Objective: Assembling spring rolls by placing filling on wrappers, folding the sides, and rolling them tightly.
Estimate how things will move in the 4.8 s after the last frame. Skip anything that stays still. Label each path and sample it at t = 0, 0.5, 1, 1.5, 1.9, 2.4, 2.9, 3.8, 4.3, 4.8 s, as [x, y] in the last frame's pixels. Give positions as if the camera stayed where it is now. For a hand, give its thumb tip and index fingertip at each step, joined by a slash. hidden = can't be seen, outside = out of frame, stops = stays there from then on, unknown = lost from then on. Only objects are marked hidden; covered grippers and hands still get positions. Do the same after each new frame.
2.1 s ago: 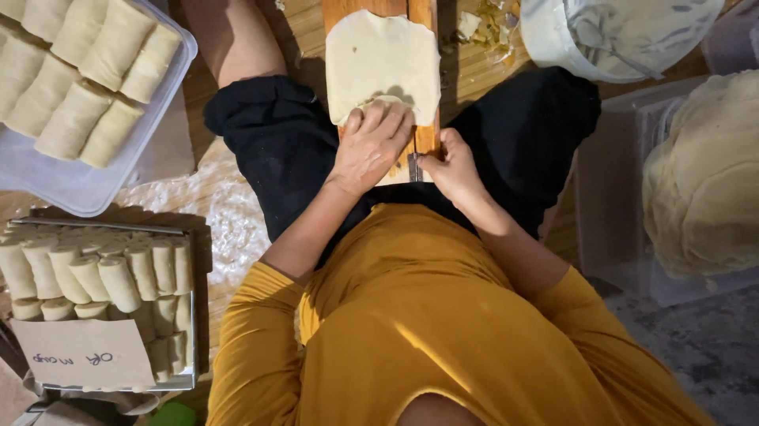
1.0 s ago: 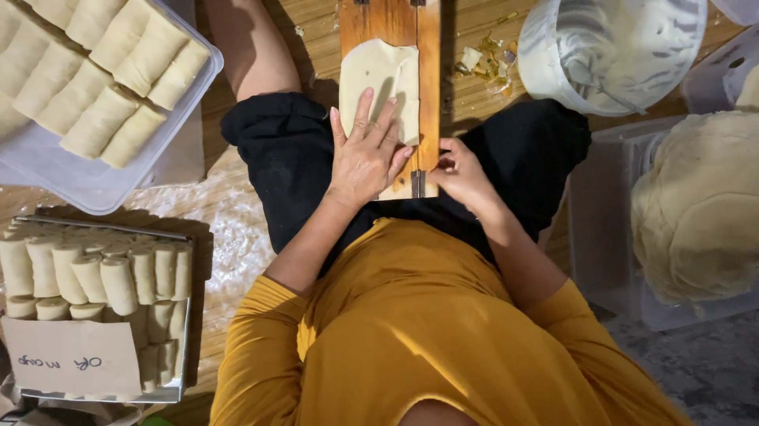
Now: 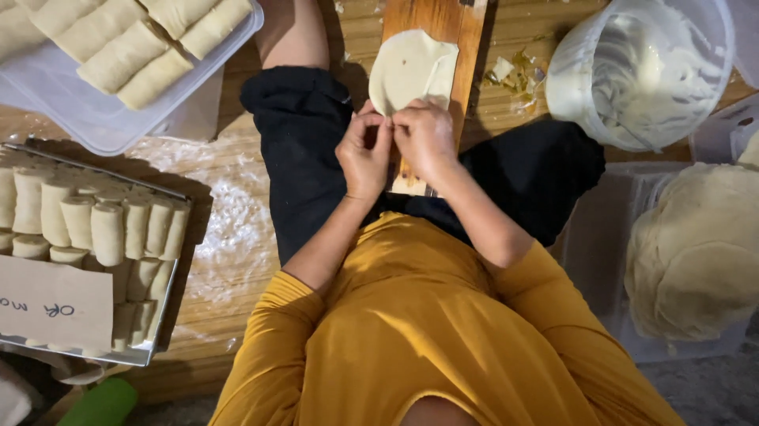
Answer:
pale spring roll wrapper: [412, 76] [414, 93] [415, 90] [426, 86] [422, 85] [418, 83] [428, 83] [442, 81] [444, 79] [450, 73]
left hand: [390, 122]/[386, 123] [407, 133]/[405, 125] [409, 135]/[405, 125] [423, 136]/[414, 111] [419, 138]/[403, 100] [420, 140]/[412, 108] [423, 138]/[408, 99] [417, 98]/[426, 87] [428, 102]/[430, 83] [435, 96]/[434, 75]
right hand: [395, 125]/[395, 125] [407, 72]/[417, 42] [409, 70]/[417, 74] [462, 41]/[454, 37] [416, 58]/[417, 59] [416, 44]/[420, 46] [451, 68]/[451, 54] [454, 103]/[452, 101] [454, 110]/[454, 98] [454, 105]/[458, 79]

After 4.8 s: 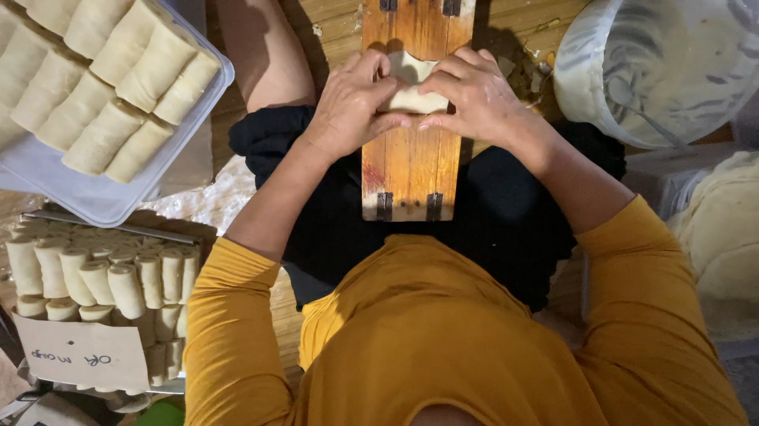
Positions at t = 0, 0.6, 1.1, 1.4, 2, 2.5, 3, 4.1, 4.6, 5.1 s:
pale spring roll wrapper: [414, 88] [417, 73] [414, 76] [407, 90] [405, 84] [342, 122] [3, 190] [155, 91] stops
left hand: [400, 116]/[394, 95] [409, 77]/[395, 53] [394, 63]/[392, 47] [383, 74]/[366, 52] [386, 107]/[390, 48] [260, 180]/[250, 147] outside outside outside outside
right hand: [425, 118]/[426, 91] [423, 82]/[431, 57] [431, 72]/[424, 54] [424, 77]/[436, 61] [400, 118]/[403, 69] [306, 164]/[290, 144] outside outside outside outside

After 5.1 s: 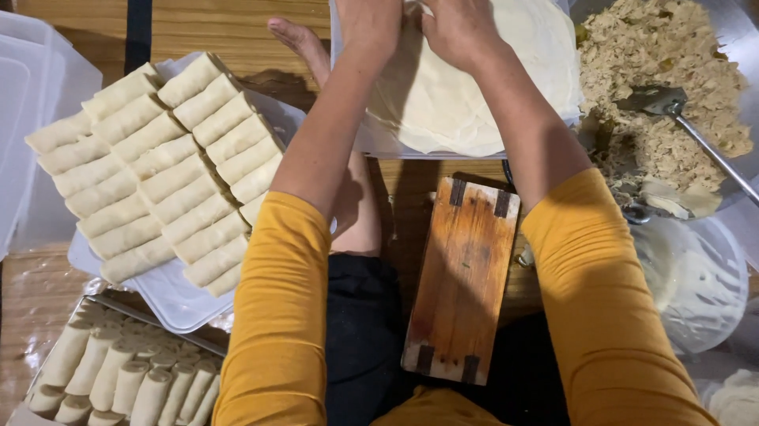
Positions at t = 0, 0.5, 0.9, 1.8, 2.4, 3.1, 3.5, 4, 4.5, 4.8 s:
pale spring roll wrapper with torn edge: [433, 59] [436, 80] [447, 188] [481, 354] [491, 264] [458, 293] [471, 301] stops
left hand: [399, 5]/[400, 6] [421, 75]/[415, 57] [426, 227]/[431, 220] [452, 365]/[465, 361] [450, 275]/[467, 261] [428, 326]/[443, 311] [463, 366]/[452, 319] [462, 348]/[452, 309] stops
right hand: [428, 21]/[419, 1] [462, 55]/[452, 62] [485, 214]/[478, 206] [536, 394]/[531, 377] [537, 285]/[534, 271] [485, 340]/[484, 326] [569, 337]/[555, 295] [608, 193]/[610, 199] [618, 239]/[602, 216] [630, 215]/[631, 201]

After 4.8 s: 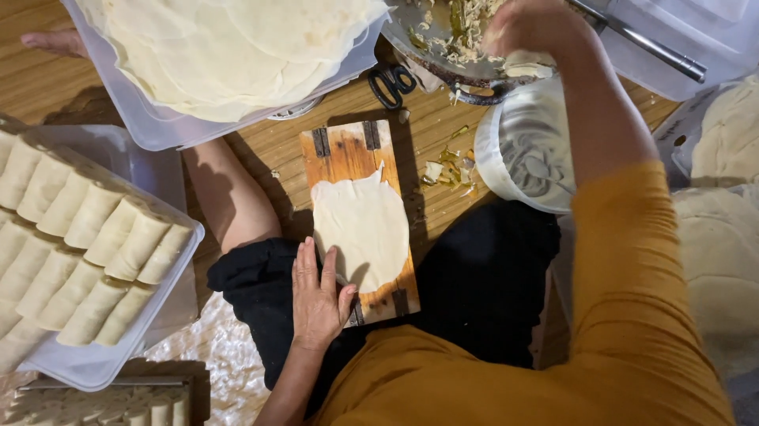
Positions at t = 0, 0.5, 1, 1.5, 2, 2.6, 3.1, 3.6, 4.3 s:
pinch of shredded filling: [489, 50] [469, 56] [366, 221] [347, 257] [345, 261] [346, 261] stops
left hand: [356, 282]/[333, 249] [354, 285]/[331, 251] [333, 278]/[313, 253] [342, 269]/[339, 261] [337, 265]/[336, 271] [335, 275]/[340, 280] [334, 269]/[335, 276] [338, 270]/[337, 269] [346, 275]/[344, 275]
right hand: [492, 57]/[491, 37] [475, 64]/[465, 56] [372, 227]/[361, 217] [357, 261]/[351, 251] [360, 262]/[355, 258] [366, 257]/[362, 260] [370, 250]/[370, 256] [362, 256]/[362, 256] [374, 252]/[374, 257]

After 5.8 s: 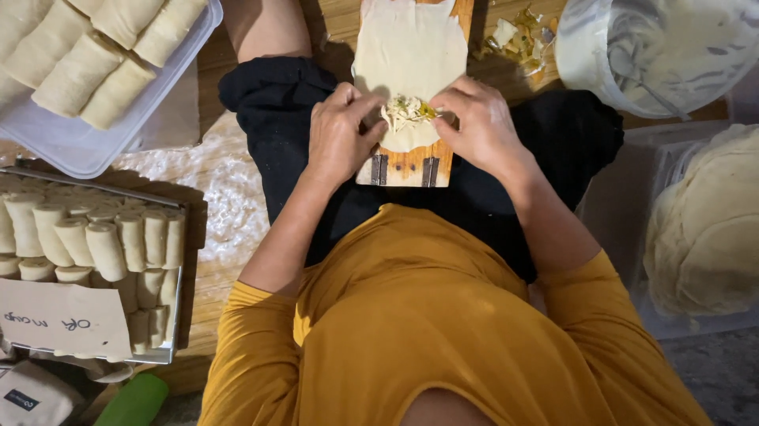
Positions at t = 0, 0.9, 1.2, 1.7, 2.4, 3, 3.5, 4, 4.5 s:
metal spoon: [640, 82] [640, 82] [640, 82] [640, 82] [640, 82] [640, 82] [618, 63] [608, 68] [644, 8]
left hand: [379, 127]/[379, 103] [404, 132]/[407, 106] [415, 139]/[415, 93] [434, 124]/[423, 80] [392, 102]/[383, 78] [386, 108]/[380, 94] [381, 113]/[379, 88] stops
right hand: [439, 118]/[435, 107] [446, 126]/[444, 121] [450, 124]/[447, 121] outside outside [463, 83]/[458, 80] [636, 80]/[645, 83] [615, 87]/[613, 86] [629, 46]/[625, 38]

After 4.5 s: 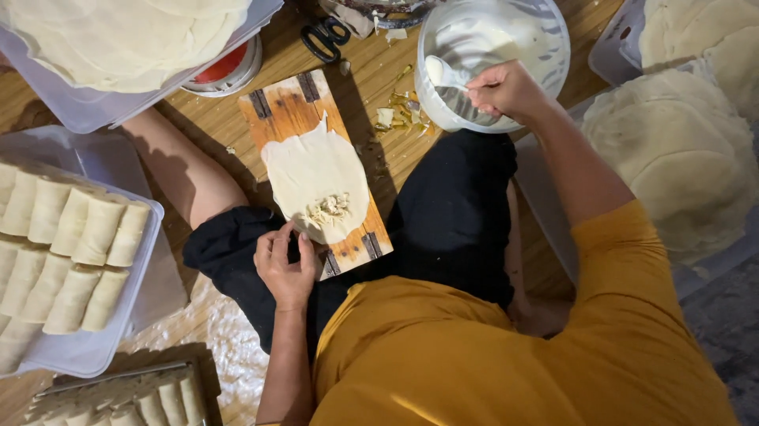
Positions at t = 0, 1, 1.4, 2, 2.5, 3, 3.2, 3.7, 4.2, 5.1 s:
pale spring roll wrapper with torn edge: [317, 183] [317, 183] [317, 183] [291, 193] [299, 192] [306, 187] [306, 186] [299, 184] stops
metal spoon: [452, 79] [456, 94] [325, 207] [280, 252] [323, 215] [418, 170] stops
left hand: [303, 237]/[292, 222] [302, 235]/[293, 226] [313, 250]/[309, 242] [322, 244]/[314, 248] [311, 244]/[316, 243] [330, 239]/[315, 235] [331, 241]/[319, 233] [302, 237]/[295, 239] [288, 222]/[284, 227] [334, 223]/[323, 203]
right hand: [471, 95]/[467, 90] [490, 105]/[482, 97] [381, 190]/[383, 193] [342, 223]/[346, 218] [383, 197]/[381, 196] [449, 110]/[448, 98] [340, 239]/[347, 220] [332, 220]/[333, 217] [328, 201]/[331, 193] [347, 190]/[346, 164]

